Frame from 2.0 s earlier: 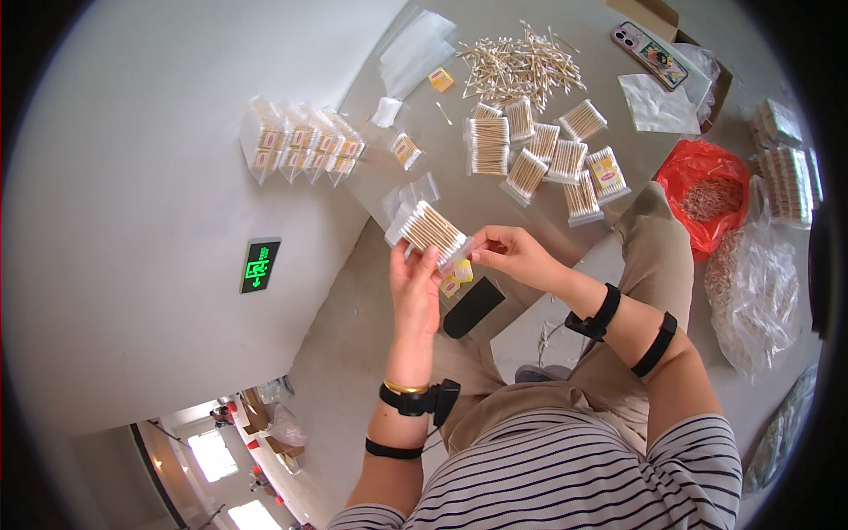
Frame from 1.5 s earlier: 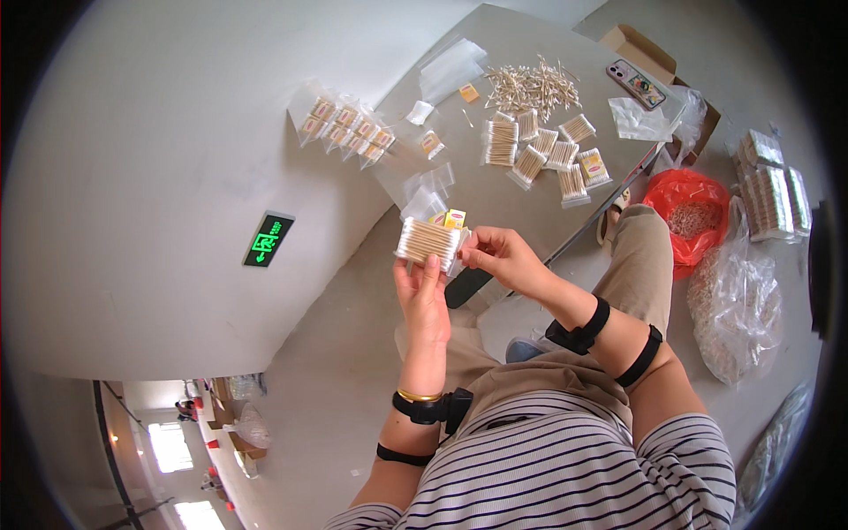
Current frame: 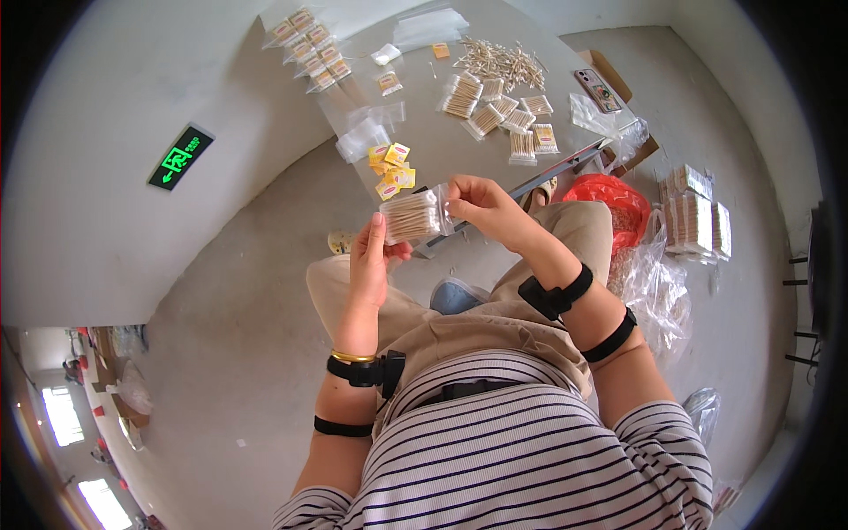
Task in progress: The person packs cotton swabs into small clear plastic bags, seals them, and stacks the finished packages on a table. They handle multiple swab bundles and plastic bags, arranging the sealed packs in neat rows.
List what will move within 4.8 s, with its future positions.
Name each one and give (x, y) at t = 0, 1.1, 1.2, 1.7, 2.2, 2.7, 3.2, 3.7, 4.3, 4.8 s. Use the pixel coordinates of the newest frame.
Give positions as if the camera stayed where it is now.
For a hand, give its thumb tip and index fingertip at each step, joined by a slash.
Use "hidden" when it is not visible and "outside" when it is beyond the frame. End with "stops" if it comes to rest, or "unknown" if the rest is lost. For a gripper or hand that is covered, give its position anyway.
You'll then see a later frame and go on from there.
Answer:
small clear plastic bag: (415, 216) (409, 208) (415, 205) (413, 194) (401, 196) (410, 176) (368, 217) (376, 223) (388, 235) (399, 238)
bundle of cotton swabs: (412, 217) (411, 208) (418, 205) (423, 193) (453, 180) (466, 176) (450, 178) (455, 171) stops
small white paper label: hidden hidden hidden hidden (408, 191) (421, 168) stops
left hand: (373, 212)/(400, 223) (385, 192)/(386, 207) (394, 195)/(389, 203) (383, 173)/(388, 188) (373, 179)/(380, 195) (392, 162)/(389, 172) (336, 211)/(345, 220) (342, 218)/(351, 227) (347, 227)/(360, 237) (420, 263)/(387, 214)
right hand: (444, 204)/(448, 211) (426, 179)/(420, 189) (429, 175)/(426, 184) (440, 163)/(429, 179) (467, 157)/(465, 172) (479, 154)/(480, 168) (455, 154)/(462, 164) (463, 160)/(467, 160) (414, 211)/(408, 223) (405, 234)/(409, 236)

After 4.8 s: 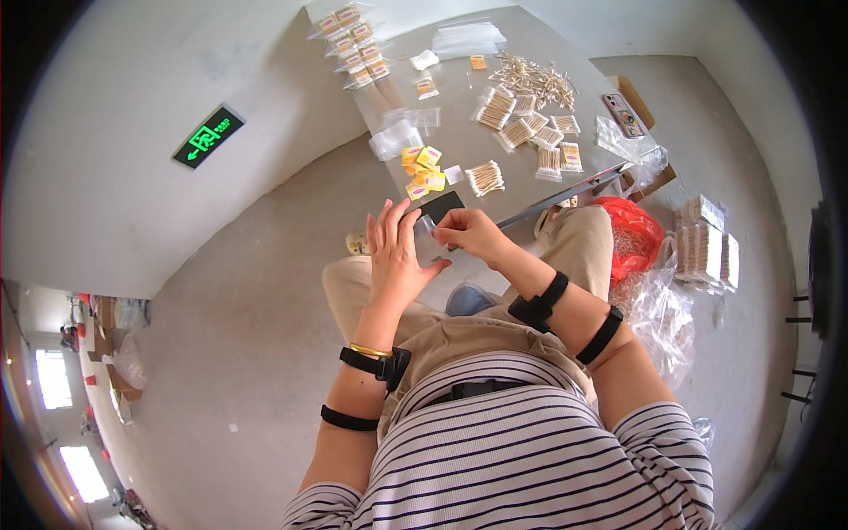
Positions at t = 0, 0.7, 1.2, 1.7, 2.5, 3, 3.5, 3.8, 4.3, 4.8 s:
small clear plastic bag: (427, 236) (374, 246) (395, 235) (417, 221) hidden hidden hidden hidden hidden hidden
left hand: (444, 263)/(418, 211) (384, 259)/(370, 232) (406, 253)/(395, 225) (431, 241)/(418, 208) (464, 196)/(477, 181) (463, 198)/(475, 188) (462, 194)/(473, 187) (463, 194)/(473, 188) (456, 174)/(467, 171) (467, 186)/(472, 168)
right hand: (433, 233)/(436, 235) (461, 224)/(459, 231) (484, 228)/(479, 238) (482, 233)/(477, 242) (502, 207)/(497, 190) (494, 199)/(490, 185) (491, 201)/(488, 187) (491, 202)/(488, 188) (491, 198)/(488, 187) (484, 189)/(480, 176)

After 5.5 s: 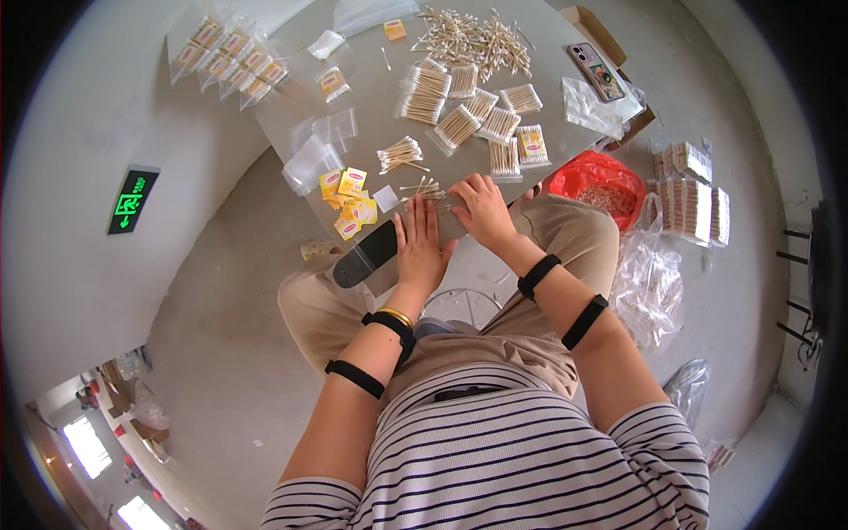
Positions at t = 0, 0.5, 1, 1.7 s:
left hand: (454, 241)/(428, 202) (458, 246)/(431, 208) (452, 210)/(420, 172) (451, 205)/(418, 170)
right hand: (458, 210)/(452, 192) (429, 183)/(421, 180) (470, 205)/(463, 199) (468, 215)/(467, 206)

